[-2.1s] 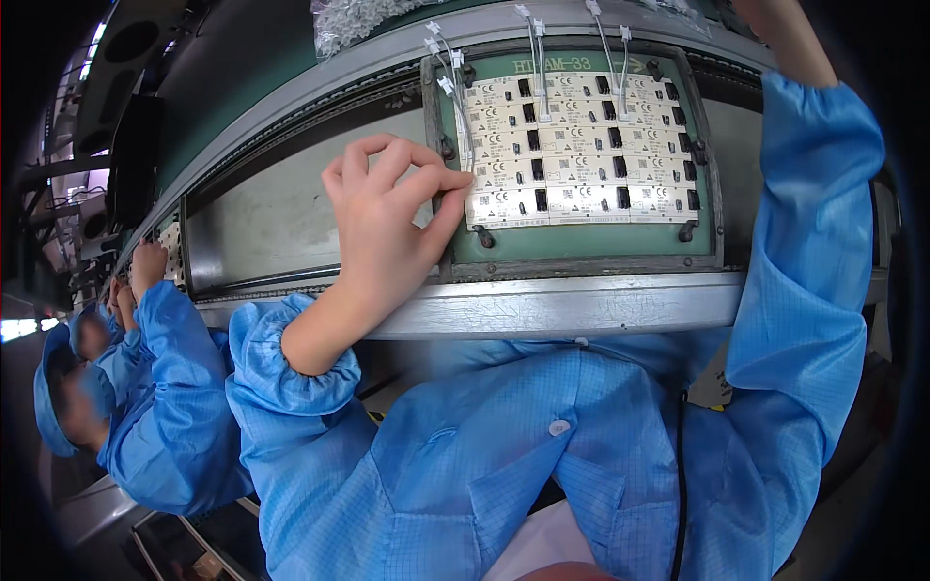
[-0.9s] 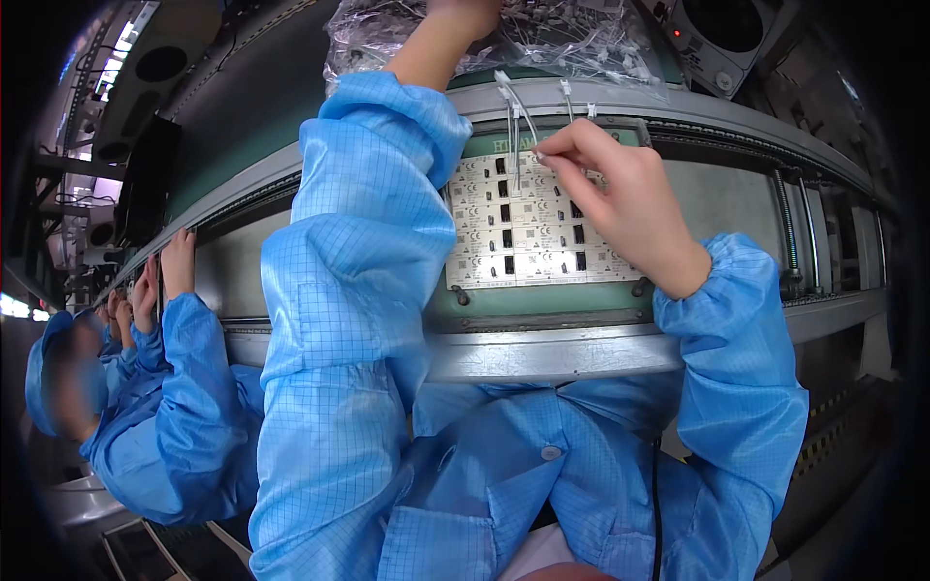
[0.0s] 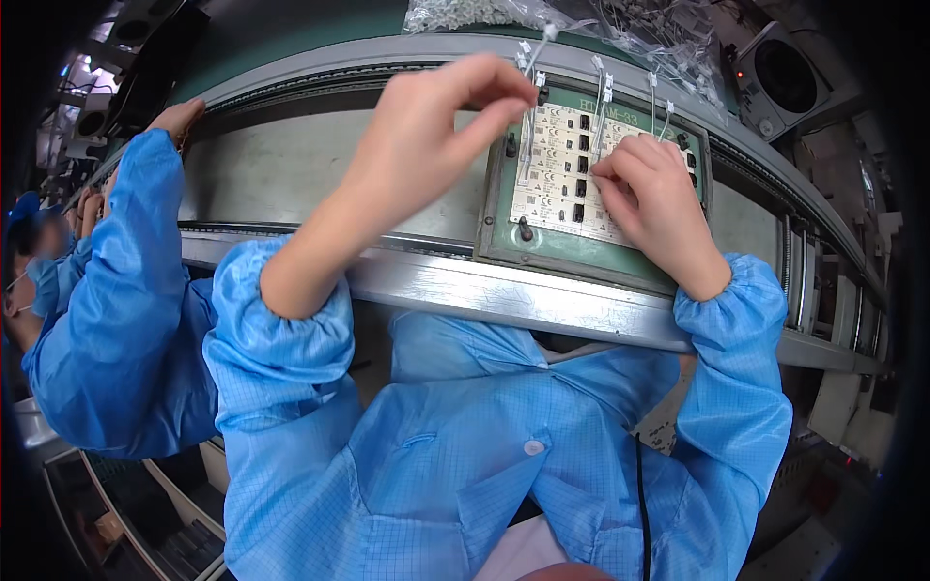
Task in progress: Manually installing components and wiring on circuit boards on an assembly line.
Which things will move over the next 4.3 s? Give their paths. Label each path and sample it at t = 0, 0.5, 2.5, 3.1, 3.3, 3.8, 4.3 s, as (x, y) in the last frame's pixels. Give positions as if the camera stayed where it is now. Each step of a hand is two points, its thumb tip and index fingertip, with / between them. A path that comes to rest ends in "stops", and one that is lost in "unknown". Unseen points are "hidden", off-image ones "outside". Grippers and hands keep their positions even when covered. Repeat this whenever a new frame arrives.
gray wire with white connector: (536, 58) (535, 146) (523, 152) (519, 165) stops
gray wire with white connector: hidden hidden hidden (694, 122) (680, 125) (643, 138) (643, 153)
left hand: (513, 106)/(526, 96) (512, 205)/(513, 198) (490, 215)/(506, 207) (569, 43)/(572, 37) (570, 37)/(567, 35) (570, 6)/(571, 3) outside
right hand: (605, 185)/(603, 176) (623, 10)/(614, 2) (701, 17)/(692, 10) (735, 142)/(719, 128) (701, 168)/(696, 161) (655, 187)/(656, 176) (652, 197)/(651, 192)

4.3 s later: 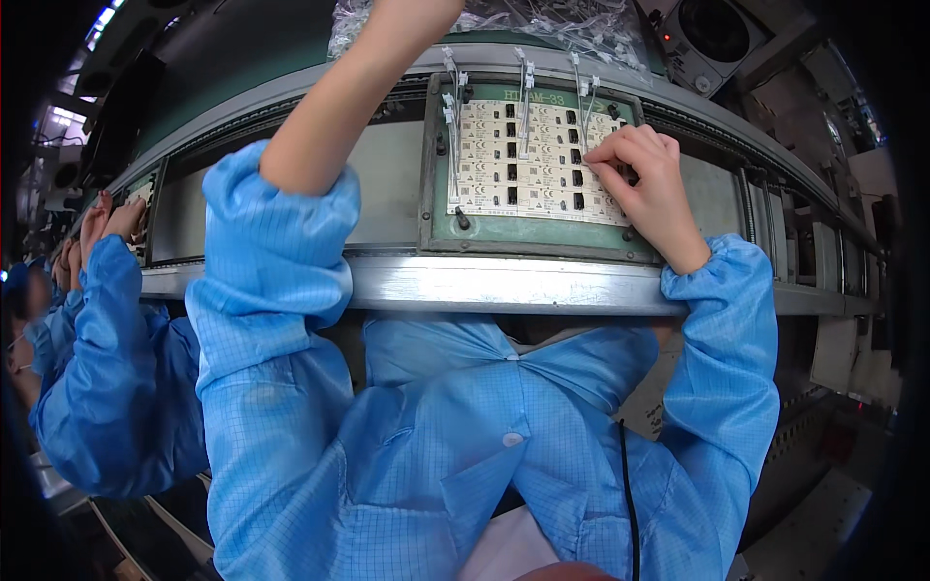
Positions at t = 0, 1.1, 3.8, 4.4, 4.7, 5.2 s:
gray wire with white connector: hidden (549, 110) (534, 134) stops
left hand: outside (527, 170)/(530, 165) (505, 197)/(502, 181) (509, 9)/(513, 9) (513, 3)/(535, 5) (506, 3)/outside
right hand: (598, 166)/(597, 161) outside (664, 89)/(663, 90) (632, 149)/(633, 146) (629, 145)/(629, 140) (623, 151)/(621, 138)

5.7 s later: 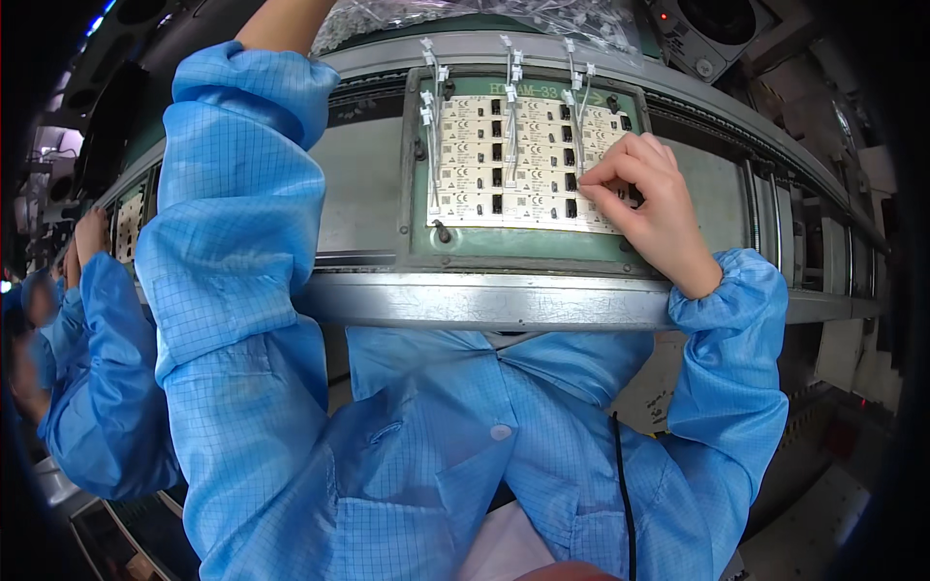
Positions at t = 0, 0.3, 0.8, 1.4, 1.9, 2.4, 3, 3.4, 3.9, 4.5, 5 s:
gray wire with white connector: (578, 147) (584, 141) (573, 145) hidden hidden (556, 129) stops
gray wire with white connector: hidden hidden (526, 42) (540, 100) (541, 110) (517, 146) (474, 131) (477, 132) (478, 133) (474, 130) (483, 136)
left hand: outside outside (492, 93)/(491, 75) (533, 211)/(528, 195) (538, 212)/(538, 193) (489, 195)/(489, 193) (466, 189)/(472, 182) (474, 193)/(474, 191) (474, 199)/(478, 193) (472, 198)/(476, 192) (479, 220)/(481, 205)
right hand: (593, 192)/(596, 186) (602, 187)/(606, 183) (596, 209)/(599, 202) (542, 5)/outside outside outside (631, 44)/(622, 42) (639, 51)/(635, 49) (641, 68)/(648, 67) (641, 83)/(636, 71) (682, 86)/(683, 64)

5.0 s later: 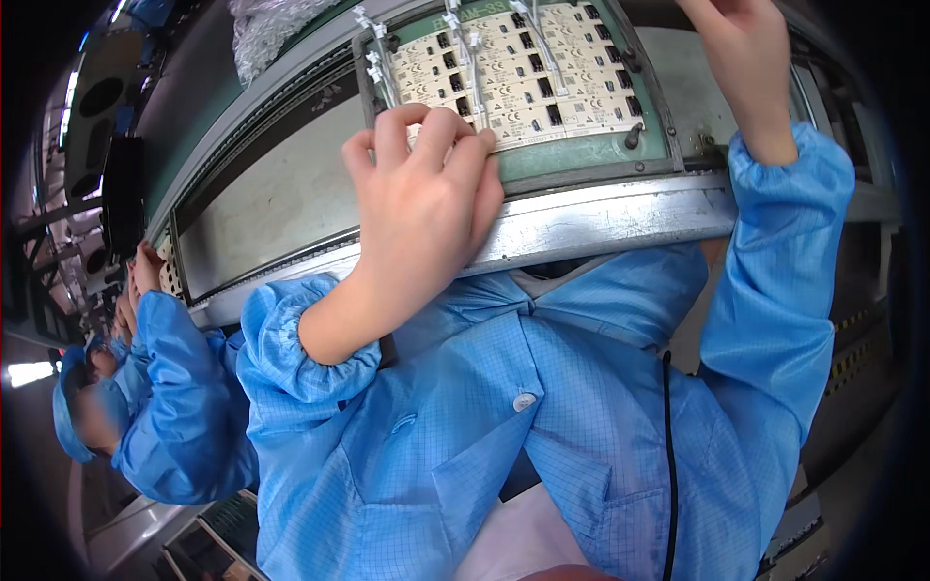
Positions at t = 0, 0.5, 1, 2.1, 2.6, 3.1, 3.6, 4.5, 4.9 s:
gray wire with white connector: (477, 83) (454, 88) (452, 89) hidden hidden hidden (457, 95) stops
gray wire with white connector: hidden (522, 45) (535, 64) hidden (551, 71) stops
left hand: (486, 166)/(482, 149) (496, 167)/(498, 136) (506, 168)/(506, 139) outside outside outside outside outside (360, 10)/outside
right hand: outside (611, 94)/(588, 83) (619, 117)/(610, 106) (641, 58)/(651, 64) outside outside outside outside outside

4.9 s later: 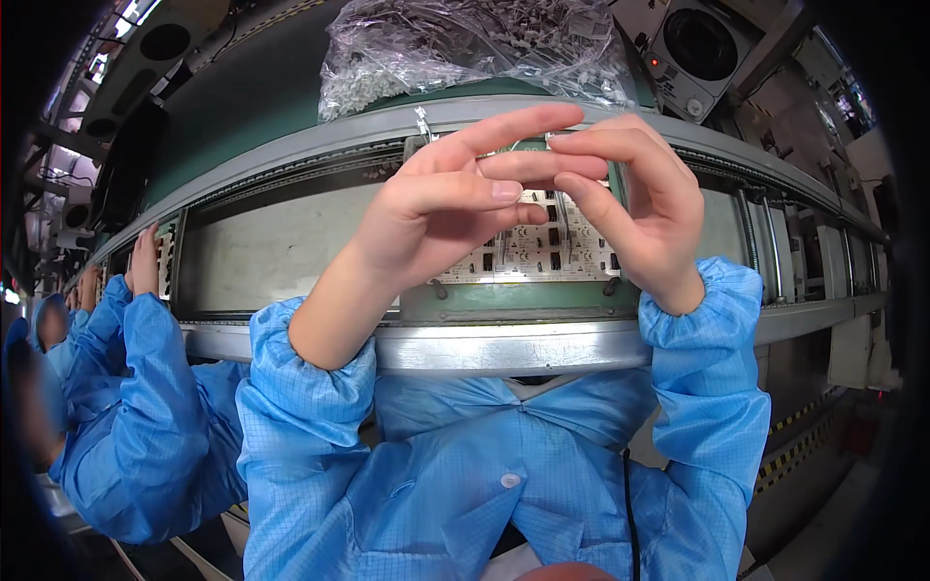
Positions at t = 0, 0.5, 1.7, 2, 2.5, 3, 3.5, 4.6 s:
gray wire with white connector: hidden hidden (533, 138) (522, 155) (522, 155) (497, 145) (474, 136) (494, 141)
left hand: (511, 190)/(559, 113) (535, 204)/(568, 134) (526, 139)/(532, 127) (467, 117)/(464, 104) (418, 105)/(407, 98) (447, 129)/(458, 114) (440, 133)/(458, 131) (446, 149)/(476, 139)
right hand: (566, 180)/(564, 147) (622, 106)/(603, 122) (555, 142)/(555, 131) (557, 132)/(550, 125) (602, 146)/(560, 114) (483, 108)/(449, 93) (489, 133)/(469, 121) (518, 140)/(492, 132)

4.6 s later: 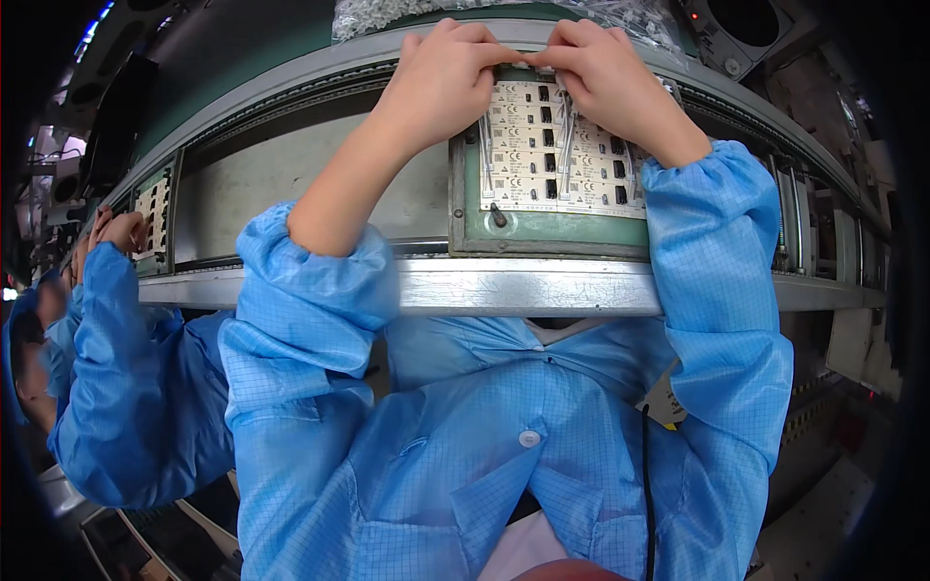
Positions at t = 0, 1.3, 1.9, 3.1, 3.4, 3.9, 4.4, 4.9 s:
left hand: (482, 72)/(513, 65) (457, 53)/(462, 42) (412, 22)/(418, 16) (486, 165)/(487, 157) (479, 193)/(486, 185) (491, 135)/(502, 120) (482, 113)/(494, 88) (395, 65)/(407, 24)
right hand: (560, 69)/(532, 58) (670, 6)/outside (436, 151)/(436, 75) (679, 195)/(654, 179) (677, 212)/(653, 196) (622, 159)/(585, 152) (596, 100)/(556, 86) (449, 126)/(439, 46)

